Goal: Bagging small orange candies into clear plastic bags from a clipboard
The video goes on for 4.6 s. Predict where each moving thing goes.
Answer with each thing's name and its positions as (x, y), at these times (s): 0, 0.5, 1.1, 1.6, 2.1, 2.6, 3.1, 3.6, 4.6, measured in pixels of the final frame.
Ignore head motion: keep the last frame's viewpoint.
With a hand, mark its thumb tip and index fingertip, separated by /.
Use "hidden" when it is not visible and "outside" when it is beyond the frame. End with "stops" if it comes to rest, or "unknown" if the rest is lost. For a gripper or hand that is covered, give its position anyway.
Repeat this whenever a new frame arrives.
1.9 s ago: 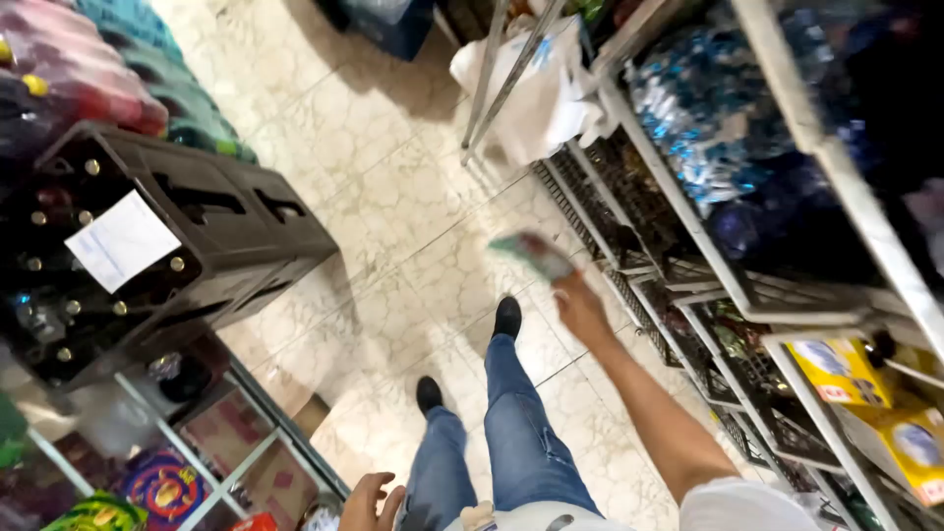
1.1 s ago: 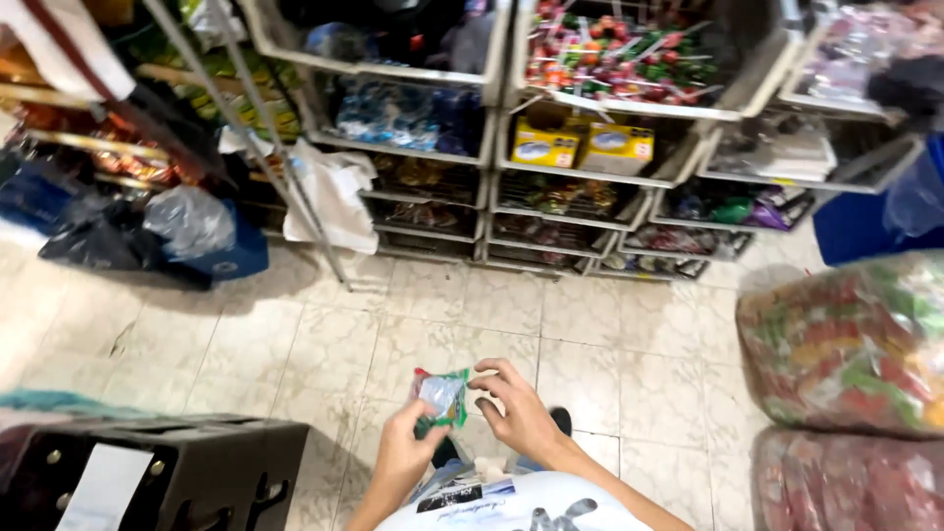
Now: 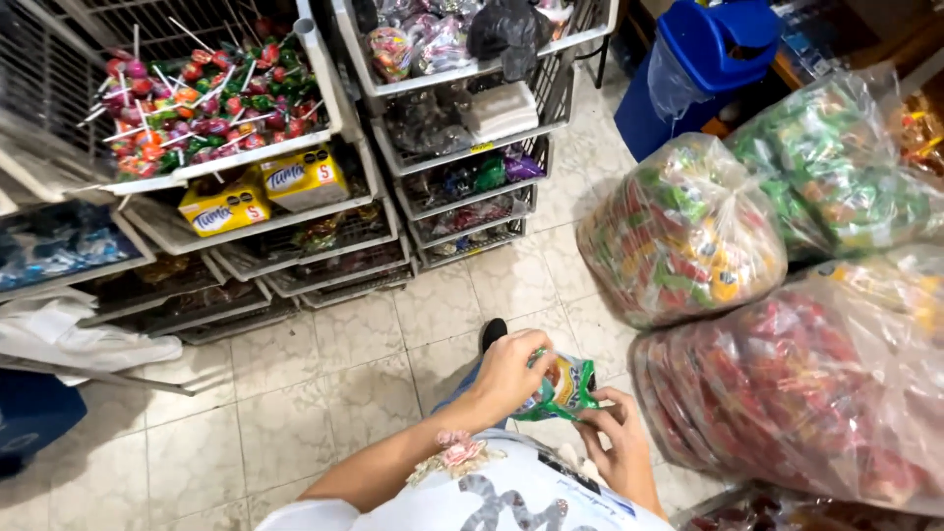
green Anisadas candy package: (558, 388) (657, 174) outside outside outside outside outside outside outside
left hand: (550, 353)/(546, 360) (696, 138)/(693, 144) outside outside outside outside outside outside outside
right hand: (582, 424)/(579, 419) (721, 194)/(713, 189) (793, 9)/(746, 9) outside outside outside outside outside outside

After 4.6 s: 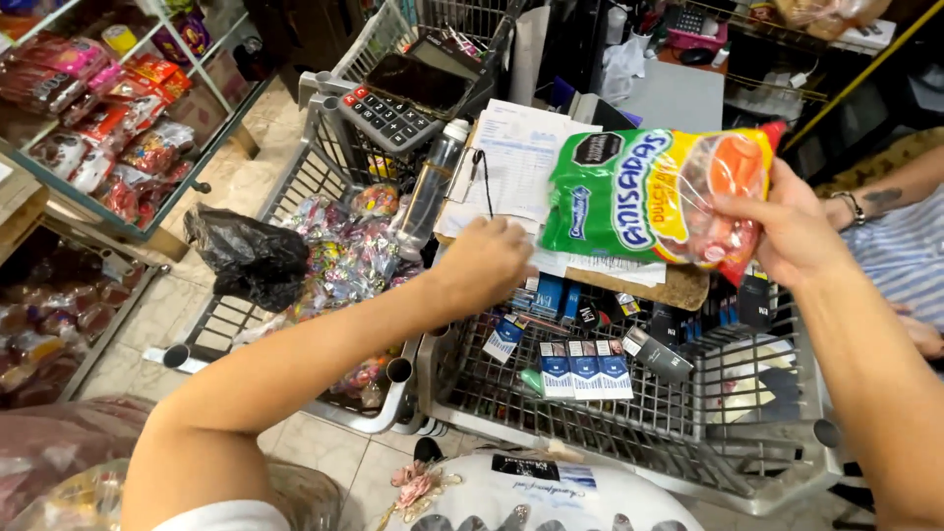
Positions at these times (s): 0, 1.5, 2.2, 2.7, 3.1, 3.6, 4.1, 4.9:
green Anisadas candy package: (656, 199) (603, 134) (622, 144) (604, 130) (609, 120) (653, 105) (634, 98) (612, 75)
left hand: (537, 269)/(523, 256) (562, 236)/(525, 110) (568, 237)/(534, 118) (554, 244)/(519, 123) (547, 241)/(514, 130) (549, 252)/(524, 143) (544, 244)/(511, 140) (544, 116)/(551, 108)
right hand: (714, 204)/(734, 159) (649, 118)/(648, 64) (644, 144)/(654, 128) (638, 104)/(637, 108) (608, 139)/(643, 112) (671, 116)/(681, 99) (657, 112)/(669, 82) (626, 164)/(622, 141)

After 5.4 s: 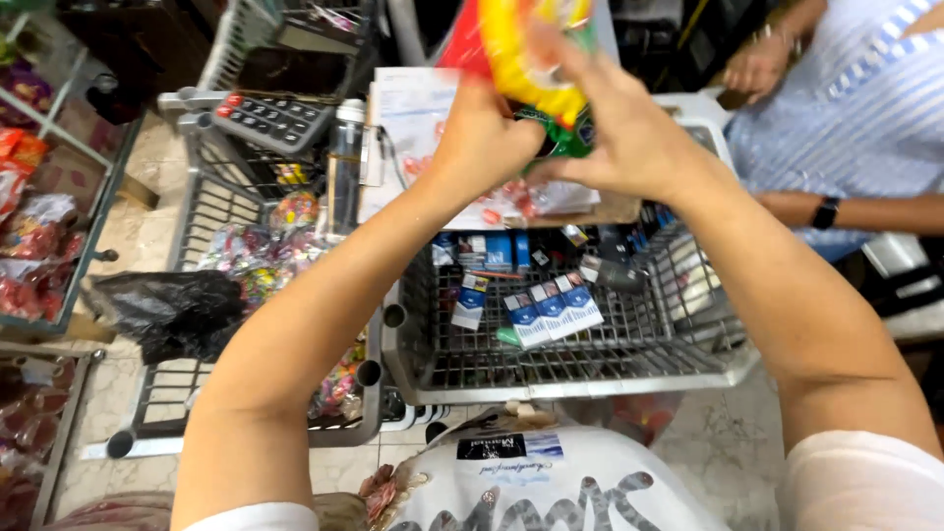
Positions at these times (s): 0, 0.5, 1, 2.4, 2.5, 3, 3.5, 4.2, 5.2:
green Anisadas candy package: (531, 66) (669, 256) (724, 332) hidden hidden hidden hidden hidden hidden
clipboard with papers: (479, 155) (479, 155) (479, 155) (479, 155) (479, 155) (514, 160) (499, 161) (515, 167) (496, 175)
red pen on a black string: hidden hidden hidden hidden hidden hidden hidden (543, 328) (373, 321)
left hand: (523, 129)/(552, 95) (648, 277)/(682, 233) (616, 316)/(633, 289) (438, 256)/(435, 202) (431, 262)/(425, 214) (433, 258)/(435, 236) (419, 244)/(422, 235) (452, 317)/(421, 309) (314, 267)/(298, 259)

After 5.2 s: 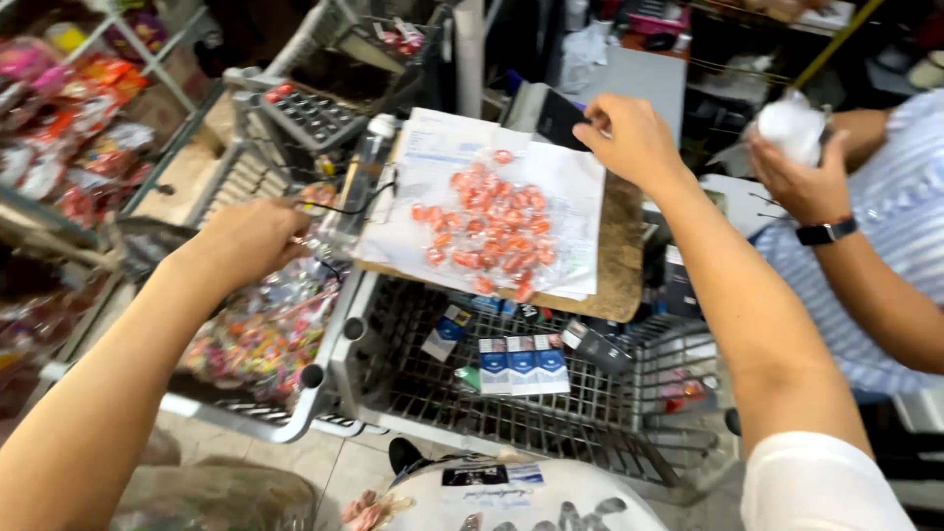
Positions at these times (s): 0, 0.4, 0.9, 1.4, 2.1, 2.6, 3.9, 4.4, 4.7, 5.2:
bundle of clear plastic bags: (789, 130) (793, 193) (832, 219) (711, 292) (579, 369) (591, 372) stops
single clear plastic bag: hidden hidden hidden hidden (481, 275) (498, 272) (517, 301) (515, 269) (490, 331) (518, 376)
red pen on a black string: (345, 314) (297, 295) stops
left hand: (303, 251)/(292, 240) (315, 264)/(318, 233) (373, 249)/(370, 230) (581, 369)/(563, 290) (469, 304)/(458, 318) (494, 270)/(492, 267) (512, 346)/(487, 320) (443, 282)/(445, 280) (483, 350)/(510, 362) (503, 359)/(521, 356)
right hand: (582, 131)/(591, 119) (737, 200)/(781, 129) (868, 223)/(846, 222) (840, 315)/(777, 272) (608, 434)/(580, 405) (539, 263)/(527, 215) (511, 327)/(518, 262) (568, 258)/(585, 242) (567, 214)/(552, 168) (550, 208)/(539, 192)

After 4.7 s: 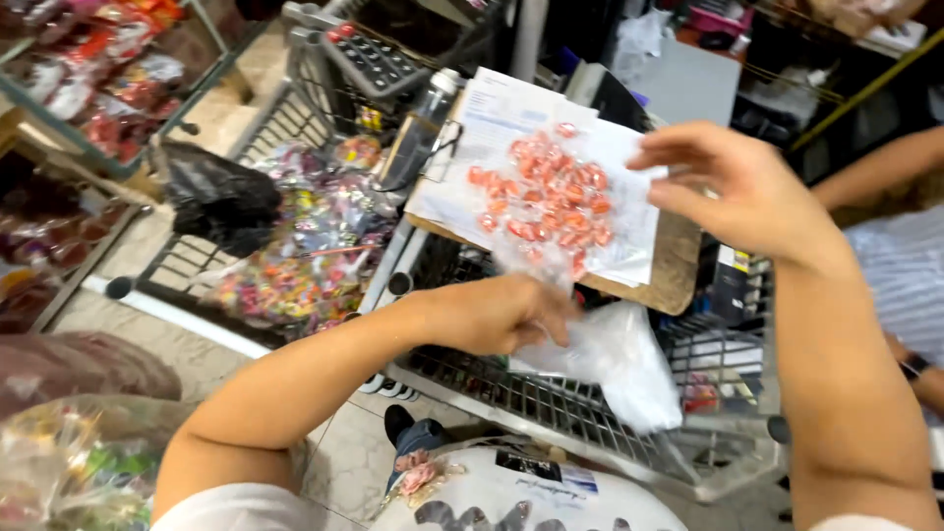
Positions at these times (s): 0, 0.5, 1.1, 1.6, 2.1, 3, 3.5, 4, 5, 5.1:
single clear plastic bag: (546, 317) (563, 367) (560, 332) (551, 349) (540, 341) (558, 336) (552, 329) (566, 334) (553, 327) (566, 323)
left hand: (537, 336)/(563, 351) (549, 347)/(567, 347) (557, 348)/(583, 307) (528, 365)/(558, 331) (531, 344)/(551, 313) (542, 354)/(564, 319) (544, 348)/(566, 306) (545, 348)/(572, 306) (550, 338)/(571, 297) (551, 337)/(572, 295)
right hand: (650, 207)/(642, 156) (614, 200)/(606, 181) (593, 291)/(569, 269) (572, 289)/(570, 261) (590, 275)/(590, 267) (586, 268)/(573, 245) (582, 309)/(559, 286) (615, 221)/(606, 203) (580, 318)/(551, 284) (580, 301)/(551, 267)

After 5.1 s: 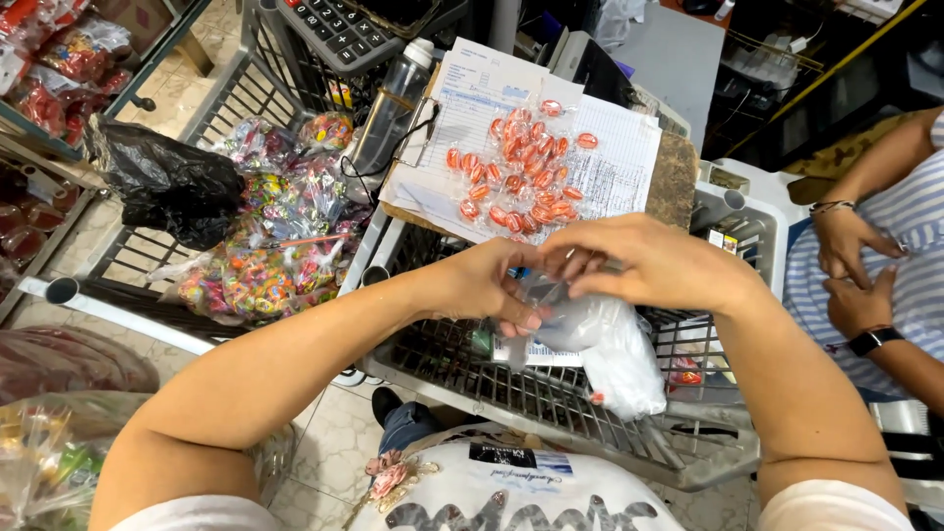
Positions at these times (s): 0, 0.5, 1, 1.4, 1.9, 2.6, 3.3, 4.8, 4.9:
single clear plastic bag: (558, 313) (563, 313) (573, 320) (540, 334) (547, 367) (702, 173) (602, 146) (580, 78) (585, 81)
left hand: (543, 327)/(563, 281) (536, 328)/(568, 277) (549, 346)/(588, 297) (547, 346)/(583, 300) (552, 348)/(596, 290) (612, 55)/outside (563, 157)/(568, 115) (564, 79)/(576, 81) (568, 81)/(582, 81)
right hand: (573, 290)/(542, 254) (622, 366)/(588, 360) (597, 381)/(595, 382) (604, 376)/(610, 366) (565, 342)/(570, 325) (602, 222)/(611, 83) (575, 187)/(578, 122) (605, 161)/(604, 105) (613, 156)/(611, 95)

